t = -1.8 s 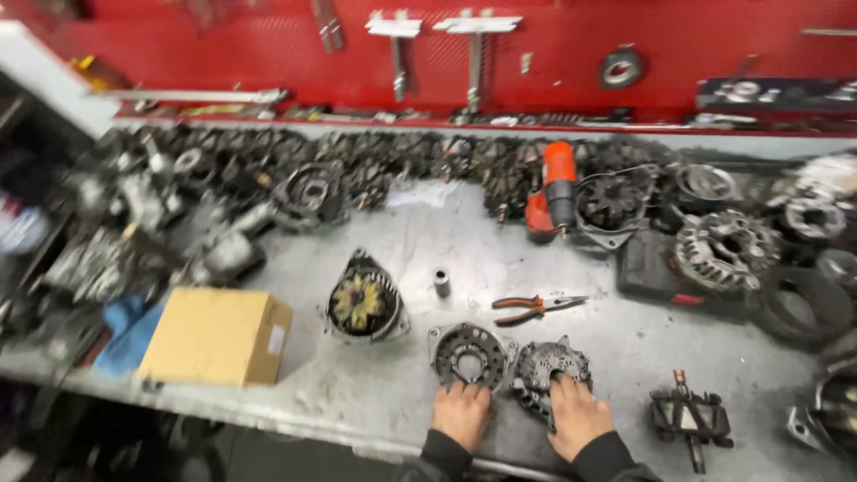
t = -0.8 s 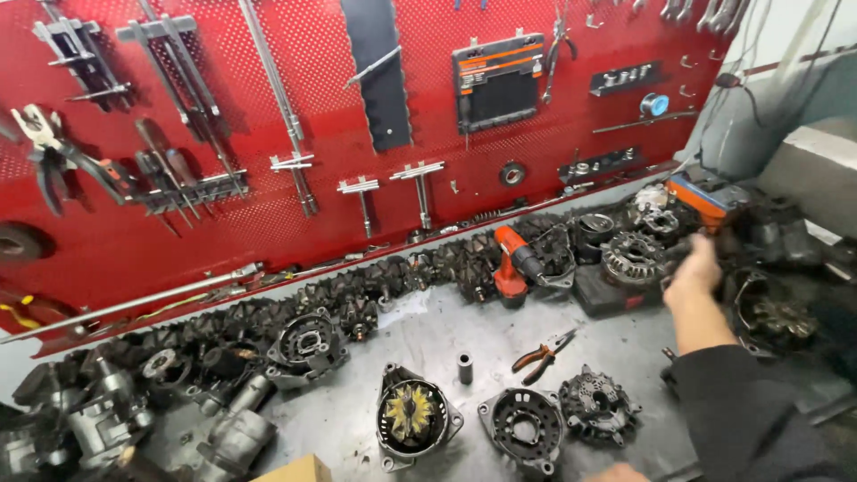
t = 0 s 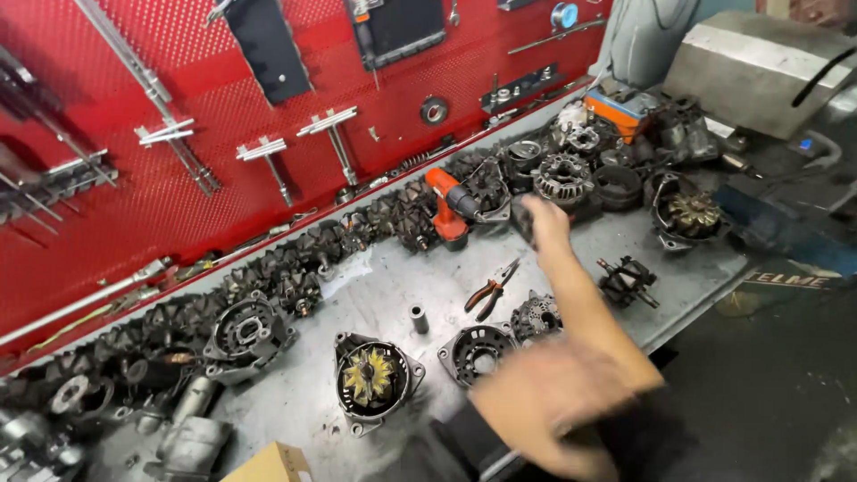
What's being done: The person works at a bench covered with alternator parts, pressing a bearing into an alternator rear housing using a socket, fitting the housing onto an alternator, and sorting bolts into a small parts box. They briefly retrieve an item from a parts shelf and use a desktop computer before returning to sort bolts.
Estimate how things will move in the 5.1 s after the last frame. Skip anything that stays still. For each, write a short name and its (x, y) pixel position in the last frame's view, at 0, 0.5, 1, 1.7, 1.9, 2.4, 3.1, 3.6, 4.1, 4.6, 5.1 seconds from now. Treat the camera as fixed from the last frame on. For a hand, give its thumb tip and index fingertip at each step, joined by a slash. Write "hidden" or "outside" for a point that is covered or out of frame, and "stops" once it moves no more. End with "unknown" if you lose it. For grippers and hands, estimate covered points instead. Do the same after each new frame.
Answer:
brown cardboard box: (272, 467) (272, 467) (272, 467) (272, 467) outside outside outside outside outside outside outside
left hand: (593, 436)/(607, 375) (327, 249)/(317, 251) (238, 359)/(243, 360) outside outside outside outside outside outside/(68, 464) outside/(180, 474) outside/(249, 473)
right hand: (525, 203)/(523, 205) outside outside outside outside outside outside outside outside outside (318, 481)/(323, 462)

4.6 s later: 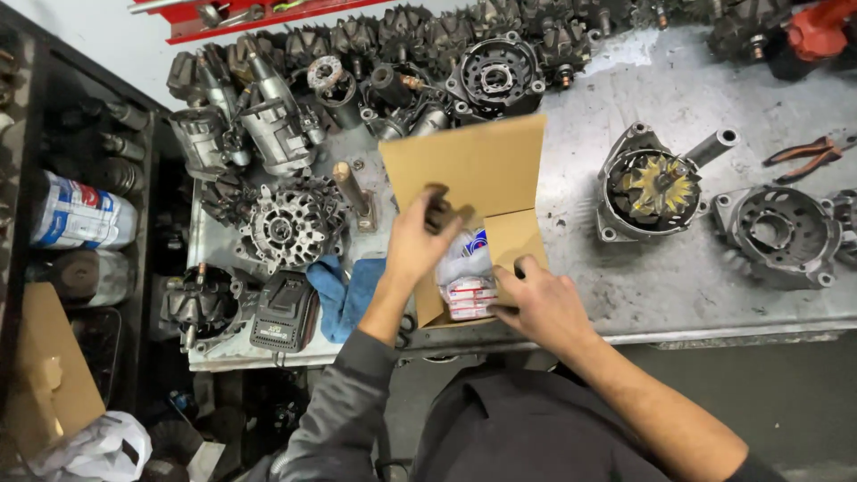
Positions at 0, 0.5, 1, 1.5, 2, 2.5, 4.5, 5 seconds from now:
brown cardboard box: (475, 248) (503, 259) (480, 262) stops
small white and blue bearing box: (473, 244) (485, 241) (482, 266) (479, 296) (621, 326) (756, 308) hidden hidden
left hand: (463, 228)/(450, 199) (480, 246)/(480, 226) (483, 265)/(488, 244) (471, 314)/(475, 267) (580, 311)/(589, 304) (729, 314)/(725, 289) unknown
right hand: (497, 311)/(497, 271) (593, 266)/(602, 252) (587, 283)/(602, 261) (619, 332)/(631, 310) (648, 329)/(645, 312) (772, 319)/(769, 307) (553, 225)/(540, 223) unknown

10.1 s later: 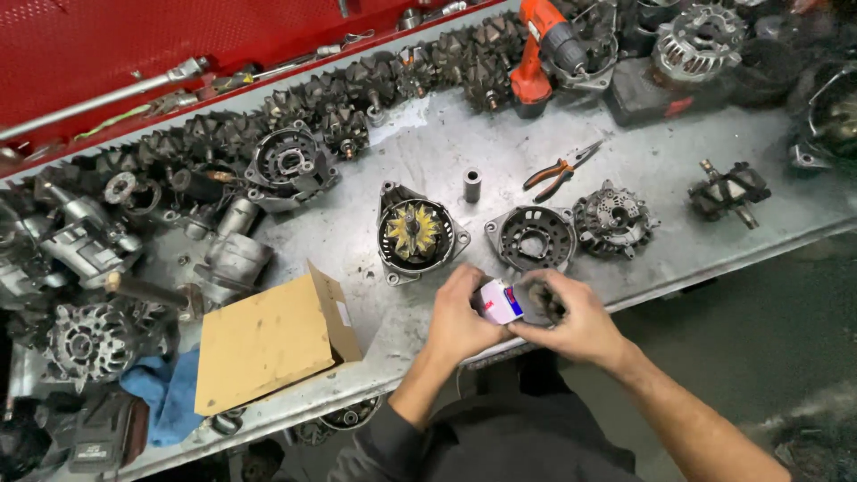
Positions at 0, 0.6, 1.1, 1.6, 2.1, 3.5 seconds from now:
small white and blue bearing box: (499, 301) (503, 312) (502, 316) (503, 303) (485, 309) (494, 278)
left hand: (513, 319)/(487, 287) (506, 325)/(489, 296) (507, 330)/(501, 289) (501, 317)/(500, 293) (497, 334)/(487, 299) (520, 285)/(508, 264)
right hand: (514, 327)/(525, 284) (519, 337)/(505, 295) (513, 344)/(511, 315) (487, 313)/(514, 304) (500, 332)/(497, 304) (517, 283)/(531, 230)

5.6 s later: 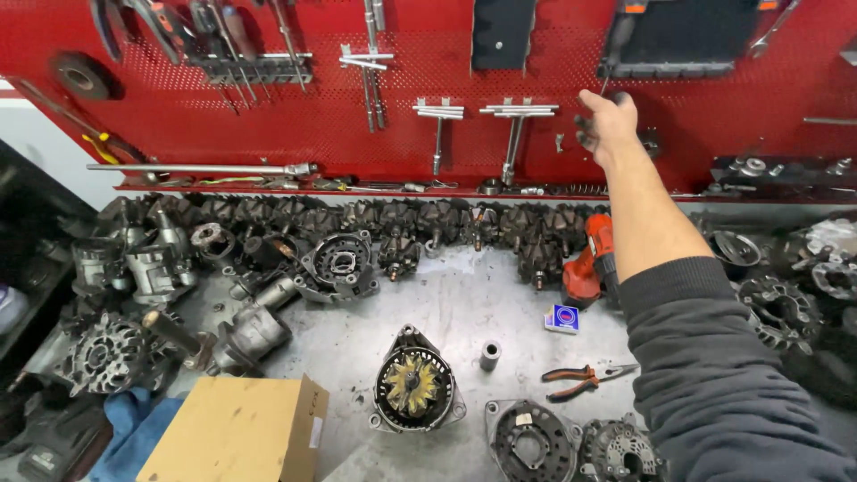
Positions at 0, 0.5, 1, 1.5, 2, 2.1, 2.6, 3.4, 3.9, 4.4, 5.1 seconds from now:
plastic-wrapped bearing: hidden hidden hidden (443, 474) outside outside outside outside outside outside (428, 444)
dark-handled screwdriver: (612, 62) (625, 49) (699, 128) (530, 474) outside outside outside outside outside outside outside
right hand: (586, 94)/(611, 86) (620, 59)/(610, 95) (698, 126)/(678, 141) outside/(518, 460) outside outside outside outside outside outside outside

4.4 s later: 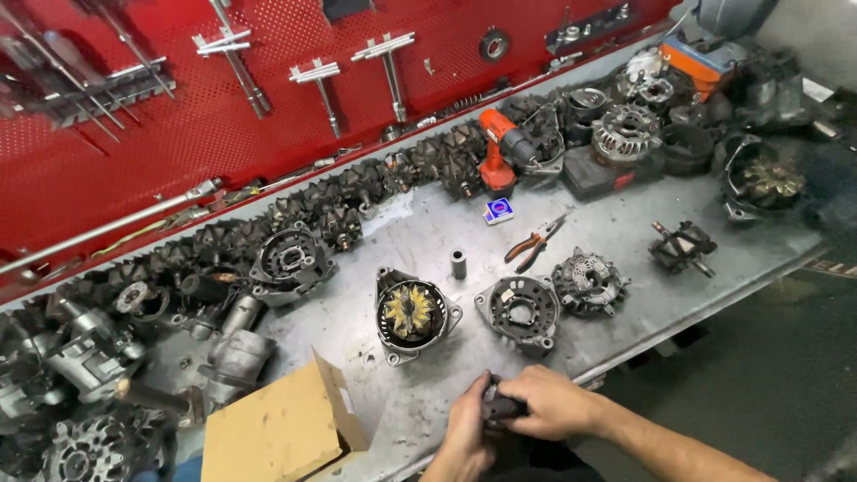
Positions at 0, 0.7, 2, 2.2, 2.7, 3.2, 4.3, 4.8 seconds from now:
plastic-wrapped bearing: (490, 398) (451, 338) (454, 357) (477, 348) (503, 358) (466, 359) (505, 345) (513, 357)
dark-handled screwdriver: (505, 407) (542, 376) (555, 424) (526, 360) (511, 389) (524, 406) (527, 356) (551, 359)
left hand: (486, 376)/(499, 387) (424, 308)/(446, 310) (466, 319)/(477, 338) (468, 319)/(482, 324) (498, 337)/(506, 335) (468, 325)/(474, 330) (503, 356)/(497, 346) (503, 361)/(494, 347)
right hand: (508, 427)/(513, 411) (529, 395)/(517, 371) (571, 434)/(561, 412) (517, 379)/(502, 346) (521, 404)/(504, 377) (532, 419)/(525, 395) (512, 363)/(519, 354) (531, 366)/(536, 363)

